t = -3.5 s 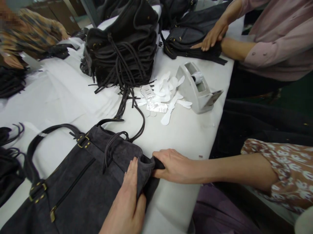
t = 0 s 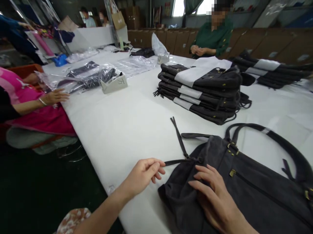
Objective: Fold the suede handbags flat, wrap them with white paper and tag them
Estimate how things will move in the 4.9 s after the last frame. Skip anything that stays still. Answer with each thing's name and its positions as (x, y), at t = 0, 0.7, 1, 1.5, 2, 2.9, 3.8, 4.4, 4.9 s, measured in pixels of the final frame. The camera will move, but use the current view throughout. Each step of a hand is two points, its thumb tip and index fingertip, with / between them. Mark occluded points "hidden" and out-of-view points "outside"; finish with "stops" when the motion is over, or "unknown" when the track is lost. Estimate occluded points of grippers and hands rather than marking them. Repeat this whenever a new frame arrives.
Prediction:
dark suede handbag: (249, 192) (246, 182) (243, 178) (257, 189) (259, 193) (248, 200) (296, 231) (311, 209) outside
left hand: (163, 161)/(167, 166) (187, 190)/(193, 187) (196, 156)/(199, 164) (203, 159)/(205, 152) (218, 142)/(216, 141) (186, 194)/(180, 193) (175, 178)/(170, 175) unknown
right hand: (201, 190)/(189, 182) (200, 191)/(194, 187) (210, 192)/(204, 182) (203, 173)/(202, 158) (202, 173)/(197, 159) (198, 170)/(195, 158) (177, 202)/(178, 173) (186, 187)/(179, 173) (201, 170)/(195, 173)

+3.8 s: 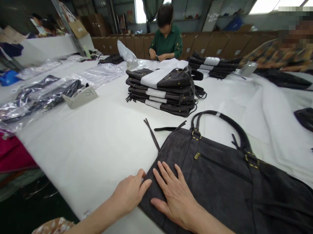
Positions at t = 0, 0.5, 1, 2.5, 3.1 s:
dark suede handbag: (220, 192) (232, 171) (254, 155) (203, 194) (200, 189)
left hand: (149, 178)/(147, 176) outside (247, 144)/(251, 153) outside outside
right hand: (154, 200)/(152, 171) (162, 182)/(154, 171) (170, 162)/(171, 165) unknown

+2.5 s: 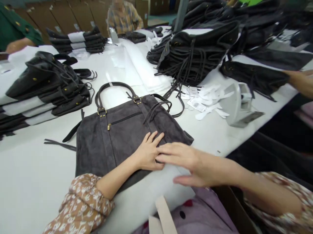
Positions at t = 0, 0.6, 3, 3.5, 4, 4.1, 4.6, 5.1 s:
dark suede handbag: (127, 140) (125, 139) (133, 125) (133, 125) (137, 136) (139, 139) (135, 141) (131, 137)
white wrapping paper strip: (169, 185) (165, 200) (114, 79) (111, 75) (102, 78) (116, 117) (131, 132) (128, 123)
right hand: (175, 179)/(155, 160) (171, 210)/(157, 204) (109, 81)/(112, 84) (104, 76)/(107, 77) (98, 84)/(102, 91) (115, 113)/(114, 115) (149, 143)/(135, 138) (147, 151)/(135, 142)

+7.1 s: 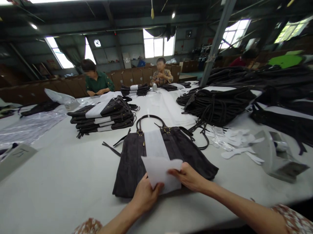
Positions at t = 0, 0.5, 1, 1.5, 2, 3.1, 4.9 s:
white wrapping paper strip: (159, 166) (160, 163) (161, 162) (159, 149) (159, 152) (158, 149) hidden
left hand: (160, 183)/(160, 182) (156, 174)/(154, 164) (157, 166)/(154, 158) (155, 161)/(150, 149) unknown
right hand: (168, 171)/(170, 178) (164, 158)/(168, 165) (164, 156)/(164, 162) (165, 154)/(166, 162) (165, 156)/(164, 161) (158, 155)/(152, 149) (305, 160)/(305, 163)

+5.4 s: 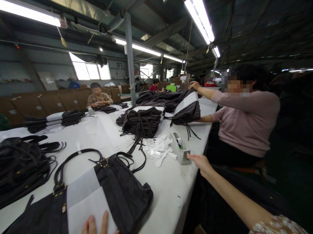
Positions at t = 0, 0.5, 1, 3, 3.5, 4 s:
white wrapping paper strip: hidden (89, 207) (82, 210) (89, 210) (87, 209) (85, 209)
right hand: (187, 155)/(188, 158) (188, 167)/(188, 170) (83, 204)/(81, 207) (181, 139)/(183, 143) unknown

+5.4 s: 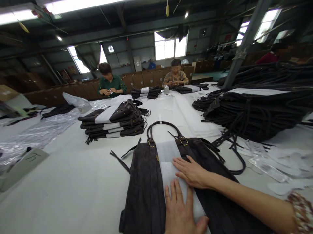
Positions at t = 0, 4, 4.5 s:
dark suede handbag: (176, 189) (176, 189) (179, 218)
white wrapping paper strip: (174, 175) (182, 225) (182, 225)
left hand: (204, 220)/(191, 188) (181, 232)/(172, 203) outside/(117, 226)

